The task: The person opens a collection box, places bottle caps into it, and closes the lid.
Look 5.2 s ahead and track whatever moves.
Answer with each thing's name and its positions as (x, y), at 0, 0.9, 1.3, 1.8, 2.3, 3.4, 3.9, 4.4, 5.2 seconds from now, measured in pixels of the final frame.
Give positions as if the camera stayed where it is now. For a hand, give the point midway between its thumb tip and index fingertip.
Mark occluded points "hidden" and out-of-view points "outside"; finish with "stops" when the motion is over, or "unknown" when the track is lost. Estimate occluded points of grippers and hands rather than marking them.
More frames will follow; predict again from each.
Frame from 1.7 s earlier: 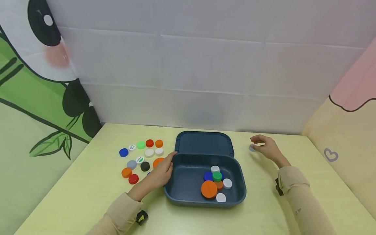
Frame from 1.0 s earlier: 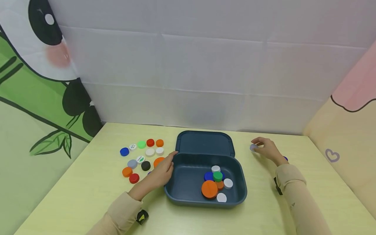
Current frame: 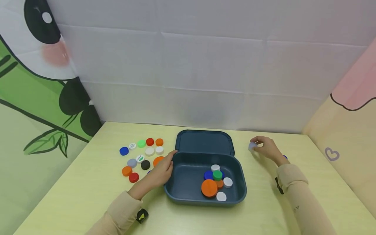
translucent pale blue bottle cap: (253, 146) (236, 150) (227, 167) (227, 185) (227, 188) stops
right hand: (246, 144) (230, 150) (221, 167) (220, 186) (220, 190) (221, 172) (240, 159) (263, 156) (277, 160)

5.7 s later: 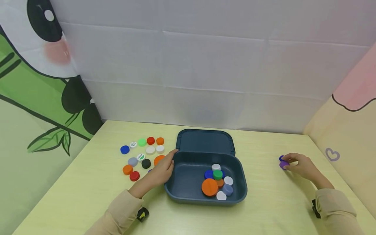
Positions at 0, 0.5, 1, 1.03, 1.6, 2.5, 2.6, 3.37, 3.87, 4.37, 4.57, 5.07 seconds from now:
purple bottle cap: (284, 164) (284, 165) (283, 165) (283, 165) (277, 159) (239, 160) (236, 161) (226, 169) (226, 172) (227, 173) (226, 173) (228, 166)
right hand: (276, 163) (276, 164) (276, 163) (275, 163) (269, 158) (232, 162) (229, 163) (218, 171) (218, 174) (218, 174) (218, 171) (226, 158)

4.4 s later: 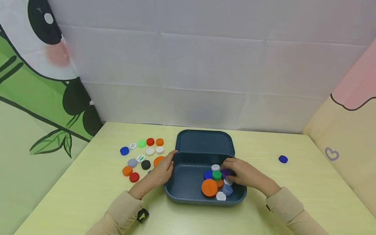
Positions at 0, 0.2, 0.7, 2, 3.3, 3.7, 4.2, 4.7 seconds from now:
purple bottle cap: (226, 173) (226, 173) (228, 164) stops
dark blue bottle cap: (283, 159) (283, 159) (283, 159) (283, 159) (281, 147) (280, 146) (276, 142) (261, 139)
right hand: (217, 174) (218, 171) (225, 159) (271, 141) (272, 149) (272, 149) (268, 144) (254, 142)

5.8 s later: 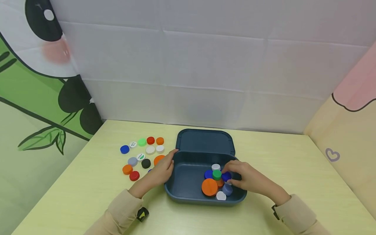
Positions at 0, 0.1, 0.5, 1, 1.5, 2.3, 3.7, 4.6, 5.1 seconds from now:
dark blue bottle cap: (226, 176) (226, 178) (225, 182) (225, 182) (227, 181) (226, 187) stops
blue bottle cap: (150, 171) (150, 171) (150, 171) (150, 171) (150, 171) (150, 171) (150, 171) (148, 178) (148, 178)
right hand: (219, 178) (218, 179) (218, 184) (219, 184) (221, 176) (233, 161) (233, 161) (231, 168) (230, 168)

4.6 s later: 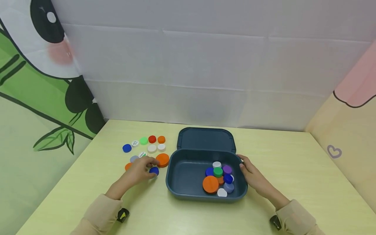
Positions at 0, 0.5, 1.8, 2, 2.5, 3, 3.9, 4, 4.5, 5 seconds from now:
blue bottle cap: (154, 172) (154, 171) (184, 158) (190, 163) (192, 172) stops
left hand: (153, 169) (153, 171) (183, 160) (189, 164) (191, 174) (191, 172) (167, 147) (166, 148) (163, 152) (164, 157)

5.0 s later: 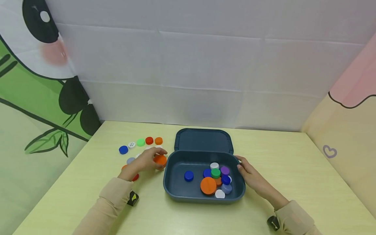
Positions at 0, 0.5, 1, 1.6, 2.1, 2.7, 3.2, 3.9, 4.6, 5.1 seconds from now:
large orange bottle cap: (160, 160) (161, 156) (165, 147) (188, 153) (197, 164) (199, 169) stops
left hand: (160, 160) (161, 157) (165, 148) (188, 154) (197, 166) (200, 170) (197, 164) (169, 148) (159, 155) (161, 159)

